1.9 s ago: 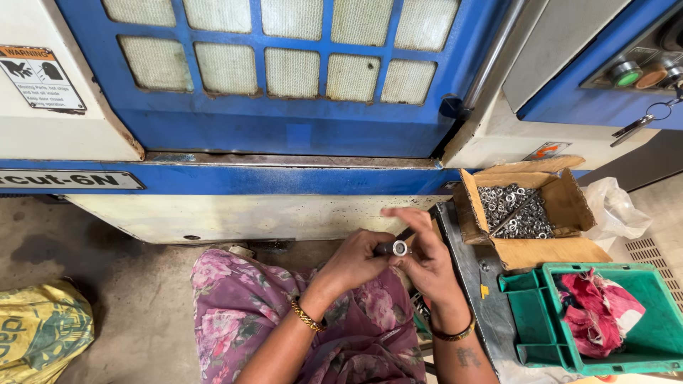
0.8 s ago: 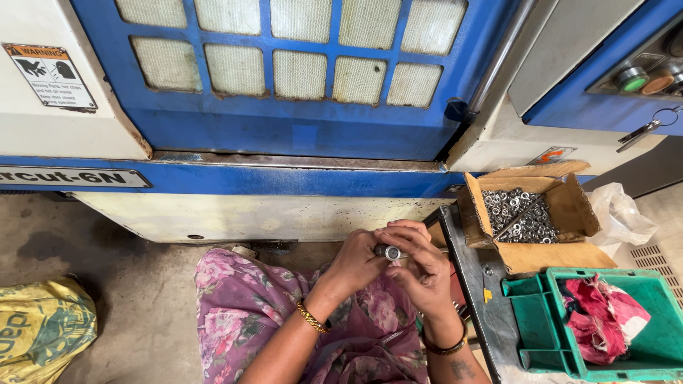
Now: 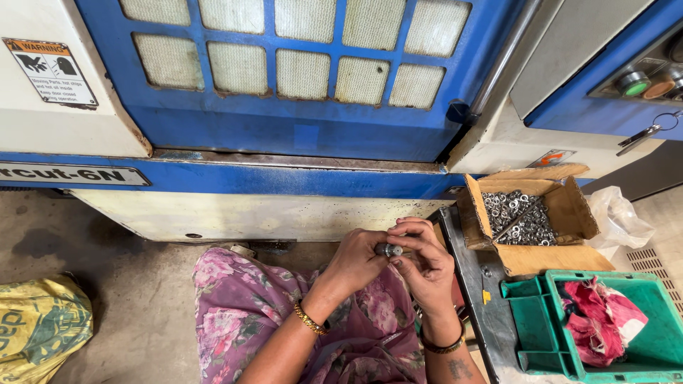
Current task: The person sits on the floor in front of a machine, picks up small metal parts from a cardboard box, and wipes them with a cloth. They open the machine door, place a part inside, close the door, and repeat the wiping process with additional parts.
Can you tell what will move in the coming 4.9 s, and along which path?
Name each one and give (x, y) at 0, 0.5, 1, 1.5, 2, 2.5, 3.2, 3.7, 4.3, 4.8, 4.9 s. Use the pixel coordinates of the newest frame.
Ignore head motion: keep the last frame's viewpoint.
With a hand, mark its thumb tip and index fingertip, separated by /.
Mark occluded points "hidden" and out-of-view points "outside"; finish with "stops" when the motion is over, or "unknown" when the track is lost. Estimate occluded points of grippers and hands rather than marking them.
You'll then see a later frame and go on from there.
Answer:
left hand: (392, 253)/(396, 247) (397, 247)/(385, 257) (401, 250)/(388, 260) (391, 249)/(381, 264) (388, 249)/(380, 257) (392, 251)/(384, 252) (395, 259)/(391, 259) (396, 267)/(378, 273) (398, 267)/(383, 272) (390, 259)/(395, 255) (389, 258)/(394, 253)
right hand: (387, 261)/(389, 240) (399, 250)/(398, 226) (412, 241)/(407, 226) (409, 243)/(410, 220) (405, 252)/(407, 231) (395, 259)/(401, 234) (392, 266)/(397, 242) (400, 267)/(397, 244) (396, 268)/(397, 245) (393, 258)/(399, 239) (391, 258)/(399, 239)

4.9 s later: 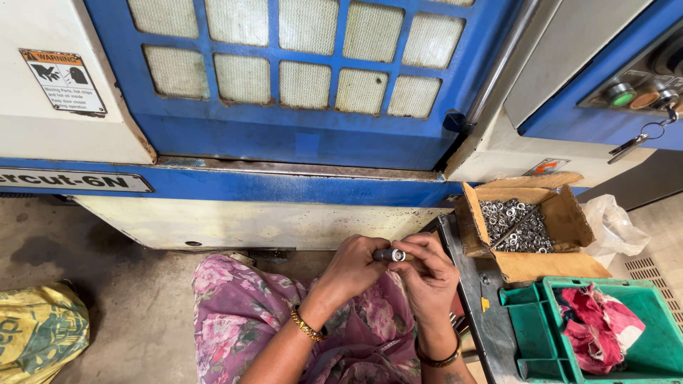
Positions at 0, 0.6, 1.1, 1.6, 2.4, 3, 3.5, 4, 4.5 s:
dark metal cylindrical sleeve: (390, 255) (390, 263) (388, 255) (388, 256) (383, 251) (389, 267) (386, 257) (392, 272) (389, 255)
left hand: (389, 262)/(394, 257) (399, 272)/(383, 277) (390, 264)/(389, 266) (390, 263)/(387, 266) (385, 260)/(383, 261) (402, 279)/(386, 274) (392, 265)/(384, 275) (404, 288)/(386, 283) (394, 256)/(394, 251)
right hand: (391, 262)/(399, 243) (394, 276)/(391, 252) (389, 267)/(399, 237) (389, 265)/(395, 242) (384, 259)/(391, 239) (391, 281)/(387, 256) (384, 265)/(388, 245) (397, 285)/(390, 265) (388, 262)/(392, 244)

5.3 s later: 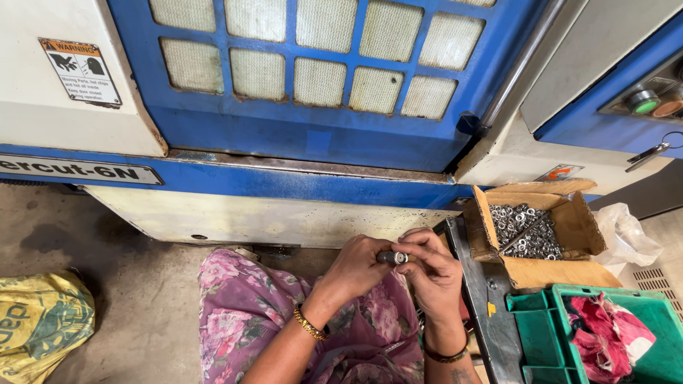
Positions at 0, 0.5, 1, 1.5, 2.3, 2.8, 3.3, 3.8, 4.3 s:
small deburring hand tool: hidden hidden (416, 251) (413, 252) (400, 250) hidden hidden hidden hidden
left hand: (392, 263)/(390, 265) (389, 251)/(384, 252) (389, 254)/(388, 259) (399, 263)/(384, 276) (395, 255)/(388, 264) (392, 263)/(383, 266) stops
right hand: (394, 270)/(397, 247) (394, 252)/(398, 234) (395, 234)/(409, 248) (420, 224)/(412, 216) (383, 280)/(396, 220) (383, 275)/(382, 243) (376, 270)/(382, 242) stops

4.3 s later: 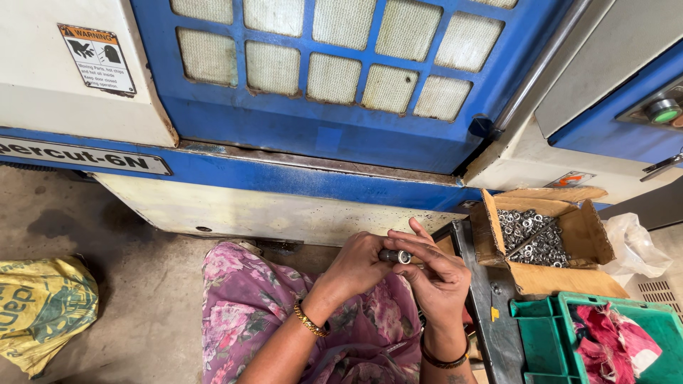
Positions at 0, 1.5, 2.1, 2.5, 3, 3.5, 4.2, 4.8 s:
left hand: (392, 263)/(386, 265) (399, 264)/(390, 270) (396, 255)/(392, 258) (409, 272)/(399, 272) (412, 265)/(397, 272) (403, 256)/(392, 266) (409, 263)/(395, 271) (396, 259)/(385, 270)
right hand: (391, 269)/(396, 243) (388, 275)/(397, 231) (387, 258)/(391, 241) (403, 271)/(389, 243) (399, 271)/(392, 246) (383, 257)/(390, 235) (396, 277)/(388, 254) (400, 273)/(399, 235)

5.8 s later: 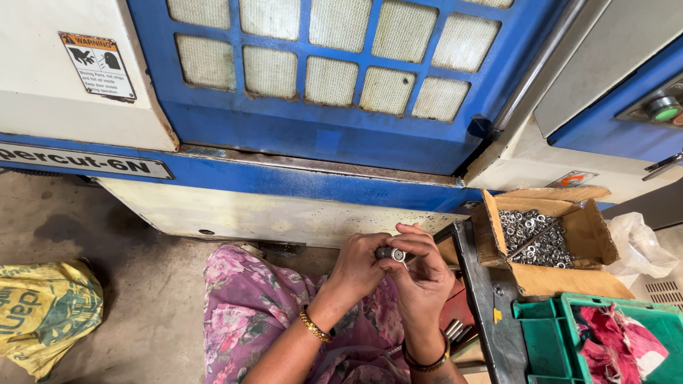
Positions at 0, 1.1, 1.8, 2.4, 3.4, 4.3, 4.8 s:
dark metal cylindrical sleeve: (391, 254) (391, 256) (396, 273) (392, 253) (395, 250) (392, 252) (396, 259)
left hand: (403, 252)/(393, 250) (402, 265)/(391, 274) (403, 286)/(394, 282) (402, 263)/(401, 262) (400, 258)/(393, 264) (400, 262)/(395, 265) (393, 262)/(392, 262)
right hand: (378, 262)/(392, 244) (393, 277)/(397, 235) (406, 286)/(386, 268) (396, 261)/(394, 237) (396, 254)/(399, 234) (387, 269)/(392, 234) (396, 245)/(407, 250)

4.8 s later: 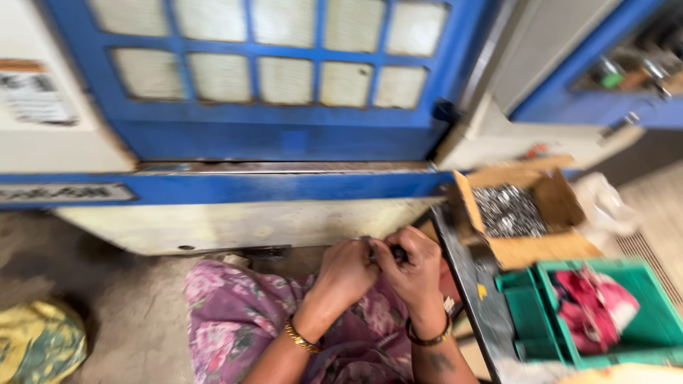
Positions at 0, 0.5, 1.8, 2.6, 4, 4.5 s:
dark metal cylindrical sleeve: (377, 254) (428, 277) (480, 292) (467, 305) hidden hidden
small deburring hand tool: (398, 254) (548, 271) hidden (503, 294) hidden hidden
left hand: (374, 258)/(373, 257) (433, 284)/(421, 287) (491, 299)/(470, 306) (476, 312)/(475, 299) (459, 200)/(465, 192) (496, 82)/(483, 35)
right hand: (373, 241)/(385, 244) (568, 267)/(568, 276) (575, 295)/(570, 282) (496, 304)/(506, 305) (495, 208)/(493, 205) (495, 205)/(493, 201)

